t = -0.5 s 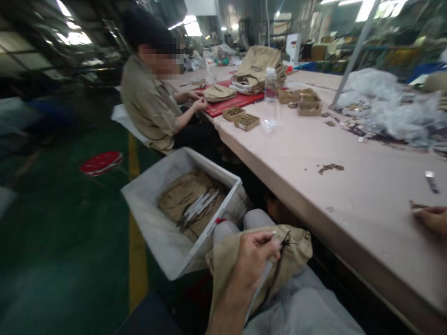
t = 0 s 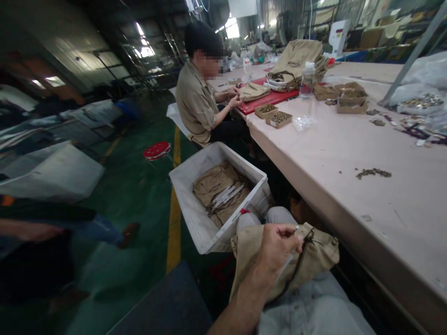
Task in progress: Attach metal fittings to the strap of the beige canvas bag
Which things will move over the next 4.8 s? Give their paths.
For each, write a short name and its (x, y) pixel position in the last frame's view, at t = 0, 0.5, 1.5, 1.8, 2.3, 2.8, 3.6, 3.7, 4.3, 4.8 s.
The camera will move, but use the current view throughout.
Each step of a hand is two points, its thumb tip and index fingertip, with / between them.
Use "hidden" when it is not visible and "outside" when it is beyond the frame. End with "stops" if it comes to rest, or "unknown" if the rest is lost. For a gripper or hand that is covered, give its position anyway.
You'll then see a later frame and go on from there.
beige canvas bag: (290, 262) (291, 265) (288, 263) (288, 263) (294, 269) (289, 267) (241, 253) (241, 257) (244, 259) (292, 275)
small metal fitting: hidden hidden (311, 240) (309, 242) (297, 233) (294, 228) hidden hidden hidden (295, 232)
left hand: (305, 239)/(305, 241) (309, 245)/(303, 240) (313, 251)/(315, 248) (313, 251)/(315, 248) (299, 243)/(300, 235) (297, 240)/(292, 230) (287, 250)/(277, 231) (288, 252)/(278, 232) (289, 251)/(278, 231) (297, 247)/(294, 234)

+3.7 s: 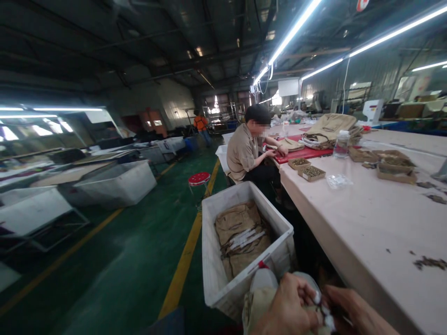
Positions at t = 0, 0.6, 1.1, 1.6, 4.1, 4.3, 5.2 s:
beige canvas bag: (269, 312) (273, 316) outside outside outside outside outside
left hand: (325, 329)/(313, 297) (326, 328)/(313, 296) (337, 326)/(333, 308) (332, 321)/(331, 304) outside outside outside/(322, 323)
right hand: (331, 325)/(331, 318) (339, 323)/(338, 324) (342, 319)/(342, 318) (343, 324)/(343, 320) unknown

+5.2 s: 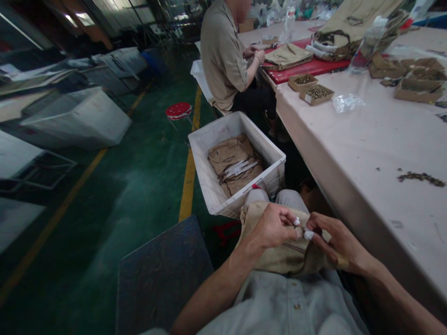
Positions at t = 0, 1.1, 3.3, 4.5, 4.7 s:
beige canvas bag: (286, 249) (286, 248) (319, 237) (304, 233) (325, 231)
left hand: (304, 237)/(299, 226) (304, 239)/(299, 228) (260, 215)/(272, 201) (298, 210)/(299, 209) (315, 211)/(312, 212)
right hand: (312, 236)/(315, 237) (307, 237)/(308, 241) (361, 207)/(354, 198) (325, 212)/(319, 215) (345, 217)/(342, 224)

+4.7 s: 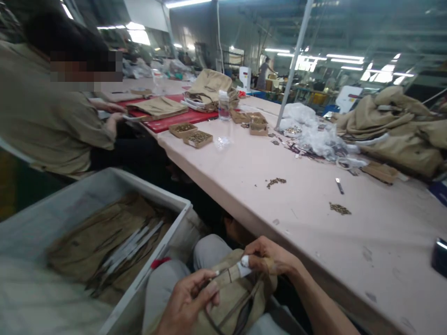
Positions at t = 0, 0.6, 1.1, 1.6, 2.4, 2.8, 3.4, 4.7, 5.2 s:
beige canvas bag: (237, 300) (229, 298) (222, 321) outside outside outside outside outside outside
left hand: (219, 285)/(223, 282) (202, 288)/(205, 297) unknown
right hand: (248, 266)/(250, 274) (256, 190)/(260, 193) (254, 190)/(259, 191) (261, 197)/(271, 204) (219, 295)/(210, 300) (217, 300)/(223, 303) (221, 307)/(216, 298) (261, 293)/(260, 296) (252, 294)/(251, 297)

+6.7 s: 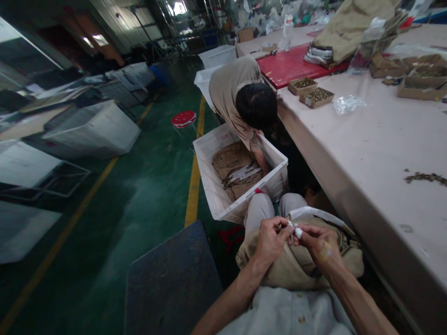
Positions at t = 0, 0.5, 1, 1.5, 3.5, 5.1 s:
left hand: (296, 229)/(295, 231) (293, 230)/(292, 226) (297, 235)/(298, 230) (298, 235)/(304, 234) unknown
right hand: (296, 233)/(293, 229) (296, 231)/(294, 230) (312, 231)/(307, 226) (309, 235)/(306, 236) unknown

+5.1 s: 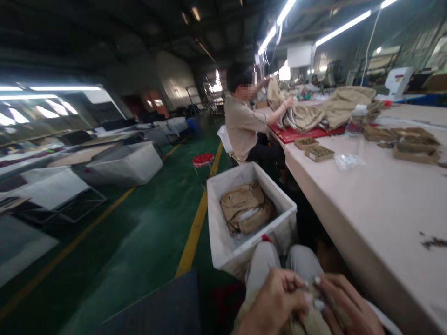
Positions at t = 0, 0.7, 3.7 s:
beige canvas bag: (307, 316) (317, 316) (322, 329)
left hand: (316, 295)/(308, 291) (322, 290)/(318, 285) (320, 306)/(319, 298)
right hand: (322, 305)/(316, 282) (337, 285)/(331, 272) (434, 313)/(421, 300)

